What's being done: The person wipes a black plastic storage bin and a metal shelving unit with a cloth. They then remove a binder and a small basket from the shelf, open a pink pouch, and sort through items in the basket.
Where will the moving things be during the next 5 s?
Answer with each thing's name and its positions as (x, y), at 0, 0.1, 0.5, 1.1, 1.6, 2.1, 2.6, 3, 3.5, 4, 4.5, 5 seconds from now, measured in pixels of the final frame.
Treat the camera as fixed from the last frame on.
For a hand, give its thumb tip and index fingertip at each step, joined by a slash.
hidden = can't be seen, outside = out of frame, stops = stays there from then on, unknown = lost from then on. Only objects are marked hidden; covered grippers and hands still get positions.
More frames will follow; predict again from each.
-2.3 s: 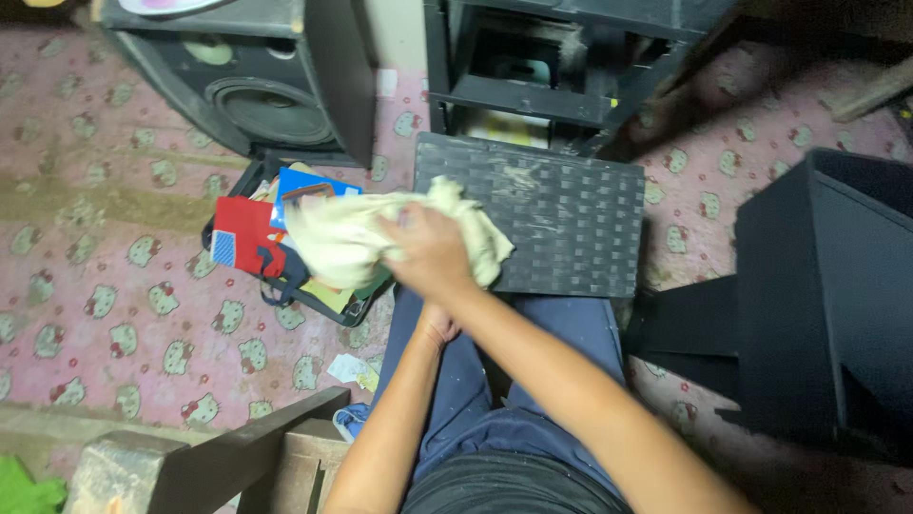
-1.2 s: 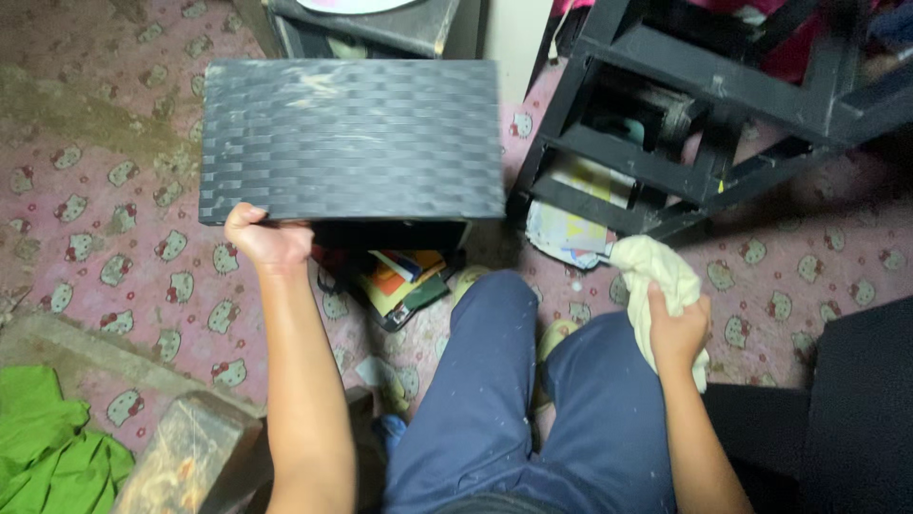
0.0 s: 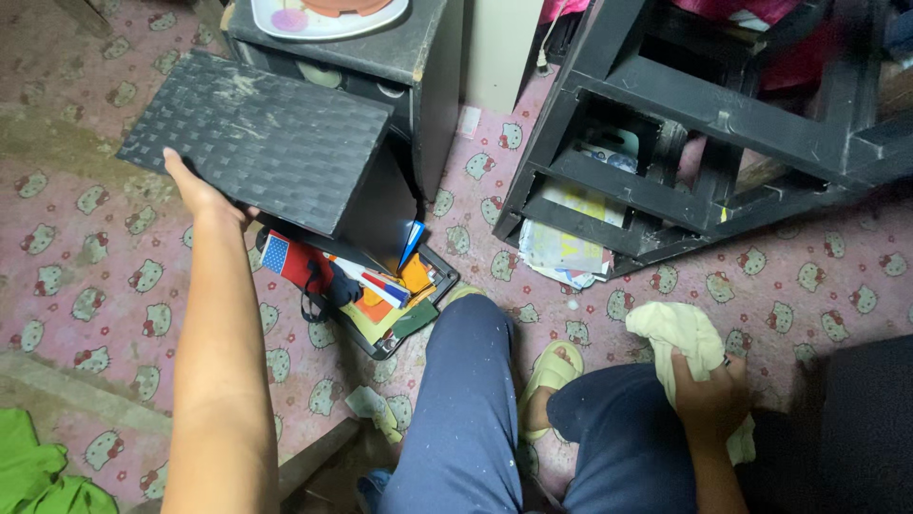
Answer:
pale yellow cloth: (682, 350) (684, 350) (688, 352) (767, 308) (697, 199) (712, 199) (620, 162) (601, 175) (587, 162) (601, 158) (707, 199) (693, 222)
black plastic bin with woven-pattern front: (278, 157) (276, 158) (279, 154) (350, 178) stops
black shelving frame: (685, 121) (685, 121) (685, 121) (685, 121) (710, 106) (710, 104) (704, 96) (704, 94) (718, 103) (724, 100) (717, 100) (700, 102)
left hand: (165, 146)/(215, 149) (167, 152)/(213, 152) (154, 165)/(188, 189) (441, 142)/(409, 105) (652, 39)/(636, 11) (648, 49)/(634, 10) (578, 46)/(590, 35) (650, 19)/outside (640, 21)/(624, 5) (641, 20)/(626, 4) (645, 26)/(632, 8) (635, 29)/(629, 8)
right hand: (675, 354)/(700, 350) (678, 355)/(702, 347) (679, 360)/(706, 353) (762, 300)/(792, 306) (680, 194)/(703, 202) (694, 197)/(711, 210) (624, 153)/(638, 159) (610, 188)/(615, 180) (588, 176)/(597, 166) (595, 176)/(604, 175) (704, 186)/(720, 185) (695, 235)/(703, 233)

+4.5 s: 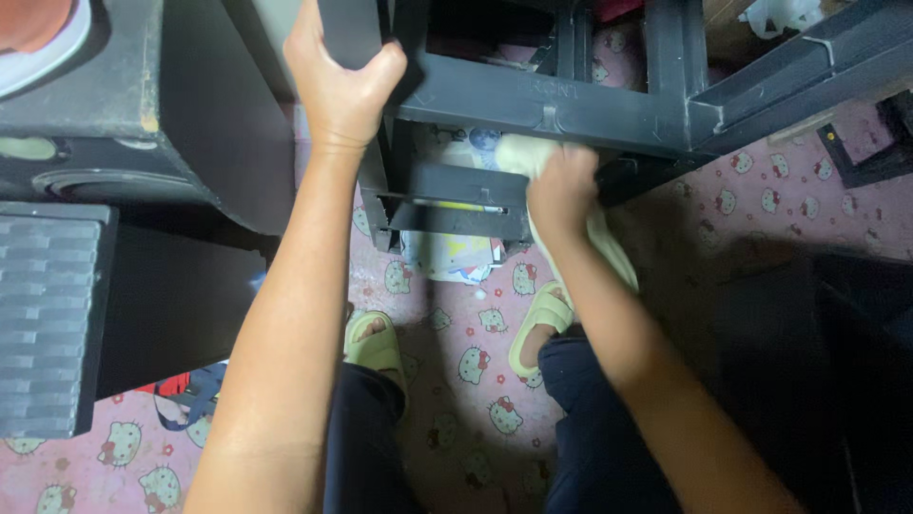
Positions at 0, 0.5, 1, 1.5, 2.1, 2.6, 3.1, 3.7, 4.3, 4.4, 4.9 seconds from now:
pale yellow cloth: (556, 193) (545, 229) (658, 163) (797, 106) (483, 91) (481, 61) (498, 155) (437, 131) (437, 102) (436, 91) (457, 145)
black shelving frame: (535, 86) (521, 90) (517, 87) (522, 87) (552, 90) (547, 95) (550, 92) (541, 87) (559, 79) (557, 77) (575, 87)
left hand: (388, 42)/(361, 19) (379, 45)/(359, 17) (371, 42)/(352, 24) (376, 45)/(354, 29) (422, 49)/(384, 1) (416, 42)/outside (405, 44)/(365, 4) (386, 28)/outside (402, 16)/outside (408, 18)/outside (421, 31)/outside
right hand: (550, 179)/(566, 173) (549, 244)/(558, 237) (653, 187)/(705, 177) (742, 138)/(781, 104) (478, 119)/(498, 63) (474, 101)/(500, 69) (518, 202)/(533, 160) (395, 51)/(409, 41) outside outside (430, 54)/(439, 42)

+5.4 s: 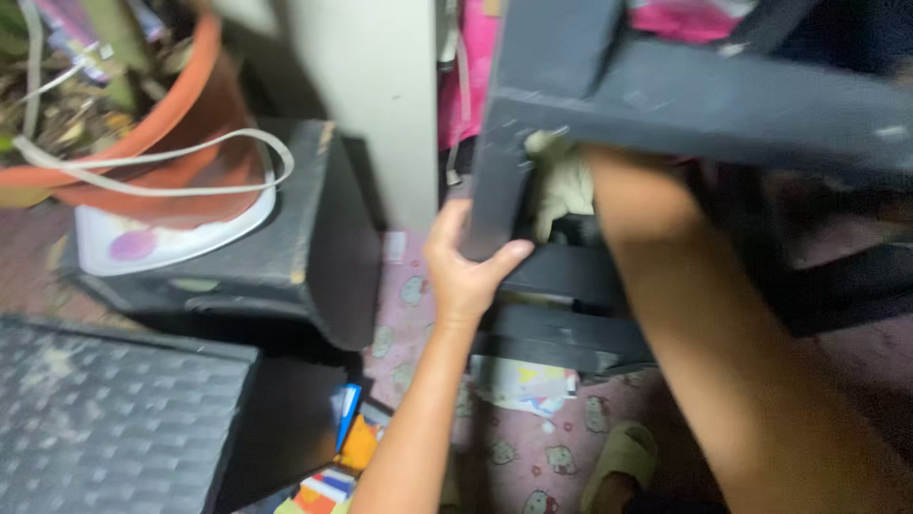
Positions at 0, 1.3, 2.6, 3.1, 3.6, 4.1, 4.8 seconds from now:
pale yellow cloth: (559, 186) (683, 250) (674, 196) (571, 194) (676, 225) (556, 292) (627, 307)
black shelving frame: (671, 157) (638, 210) (656, 214) (652, 234) (613, 221) (631, 239) (617, 228)
left hand: (527, 241)/(490, 205) (737, 258)/(730, 216) (717, 215)/(725, 194) (616, 213)/(620, 200) (753, 256)/(759, 242) (587, 368)/(595, 331) (506, 186)/(456, 158)
right hand: (545, 92)/(563, 88) outside outside outside outside/(888, 157) outside (596, 312)/(626, 276)

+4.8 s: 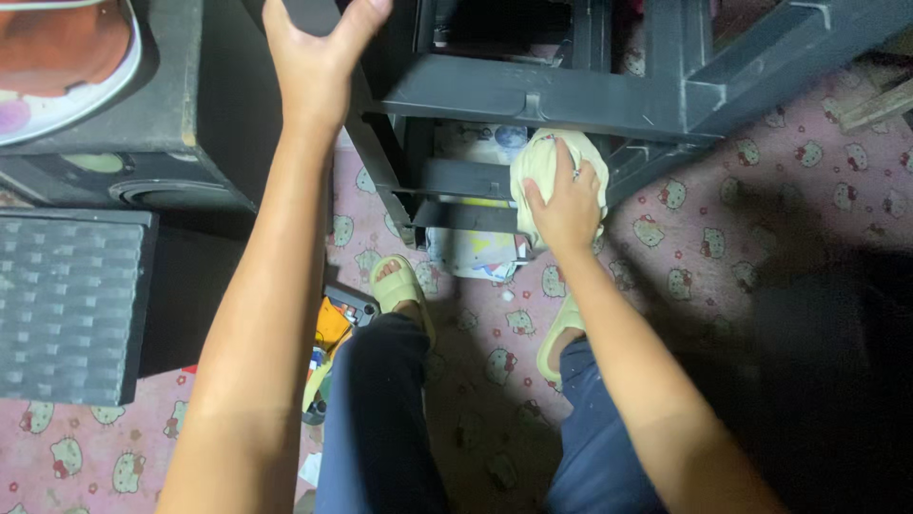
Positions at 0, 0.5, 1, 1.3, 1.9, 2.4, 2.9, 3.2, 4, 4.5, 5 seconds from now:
pale yellow cloth: (556, 178) (526, 179) (457, 260) (546, 309) (552, 188) (566, 205) (547, 222) (568, 199) (584, 219) (506, 217) (530, 227)
black shelving frame: (535, 79) (557, 82) (576, 85) (559, 73) (559, 73) (551, 75) (555, 76) (566, 74) (544, 75) (570, 57) (637, 78)
right hand: (526, 186)/(556, 143) (505, 167)/(526, 128) (460, 229)/(467, 207) (542, 285)/(543, 269) (794, 110)/(786, 83) (730, 94)/(798, 74) (728, 97)/(793, 78) (734, 95)/(791, 77) (704, 102)/(773, 81) (529, 174)/(551, 154) (525, 186)/(538, 170)

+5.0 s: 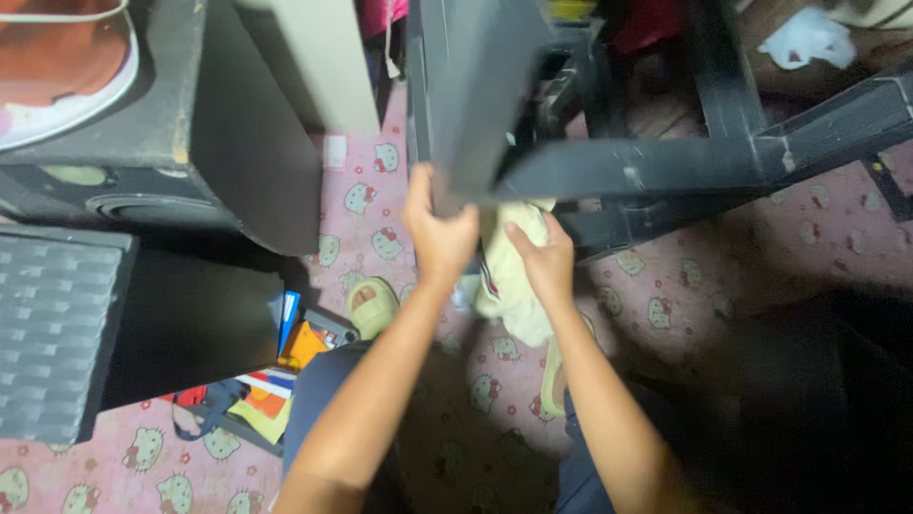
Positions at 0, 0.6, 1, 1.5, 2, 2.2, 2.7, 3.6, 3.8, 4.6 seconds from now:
pale yellow cloth: (514, 271) (486, 325) (427, 304) (444, 318) (444, 272) (516, 300) (554, 284) (436, 96) (527, 98) hidden
black shelving frame: (613, 143) (620, 119) (559, 149) (567, 158) (568, 148) (560, 137) (534, 149) (466, 210) (474, 206) (495, 195)
left hand: (469, 195)/(450, 176) (441, 257)/(424, 239) (409, 255)/(381, 237) (410, 259)/(374, 234) (400, 257)/(391, 255) (407, 255)/(397, 257) (393, 276)/(351, 252) (382, 275)/(371, 252) (385, 275)/(368, 252) (405, 281)/(385, 255)
right hand: (510, 232)/(523, 218) (460, 294)/(466, 268) (426, 208)/(431, 192) (436, 259)/(440, 245) (442, 238)/(444, 227) (505, 269)/(514, 259) (520, 266)/(540, 253) (491, 201)/(509, 195) (496, 204)/(515, 198) (452, 274)/(468, 263)

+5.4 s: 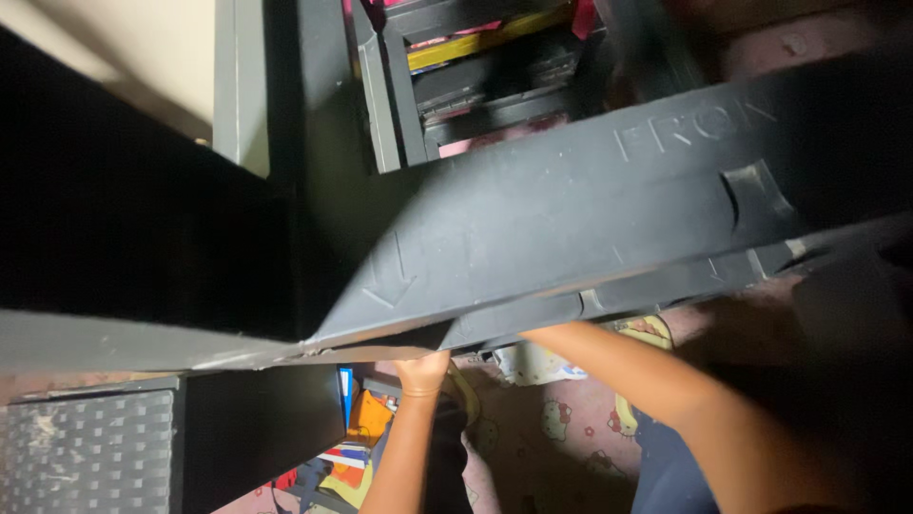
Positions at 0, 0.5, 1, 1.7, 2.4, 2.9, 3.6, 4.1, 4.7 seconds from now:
pale yellow cloth: hidden (450, 123) (441, 116) hidden hidden hidden (503, 329) (630, 453) (678, 352)
black shelving frame: (528, 214) (517, 238) (519, 233) (533, 192) (513, 193) (507, 192) (562, 235) (557, 239) (555, 179)
left hand: (450, 324)/(429, 306) (447, 326)/(432, 306) (443, 320)/(430, 301) (448, 314)/(423, 297) (450, 323)/(427, 306) (439, 321)/(401, 302) (456, 312)/(437, 303) (452, 300)/(435, 296) (459, 318)/(436, 312)
right hand: (493, 309)/(507, 291) (537, 214)/(558, 204) (517, 236)/(538, 224) (571, 213)/(597, 205) (559, 215)/(587, 206) (576, 199)/(604, 193) (519, 353)/(530, 338) (641, 415)/(646, 385) (659, 314)/(675, 274)

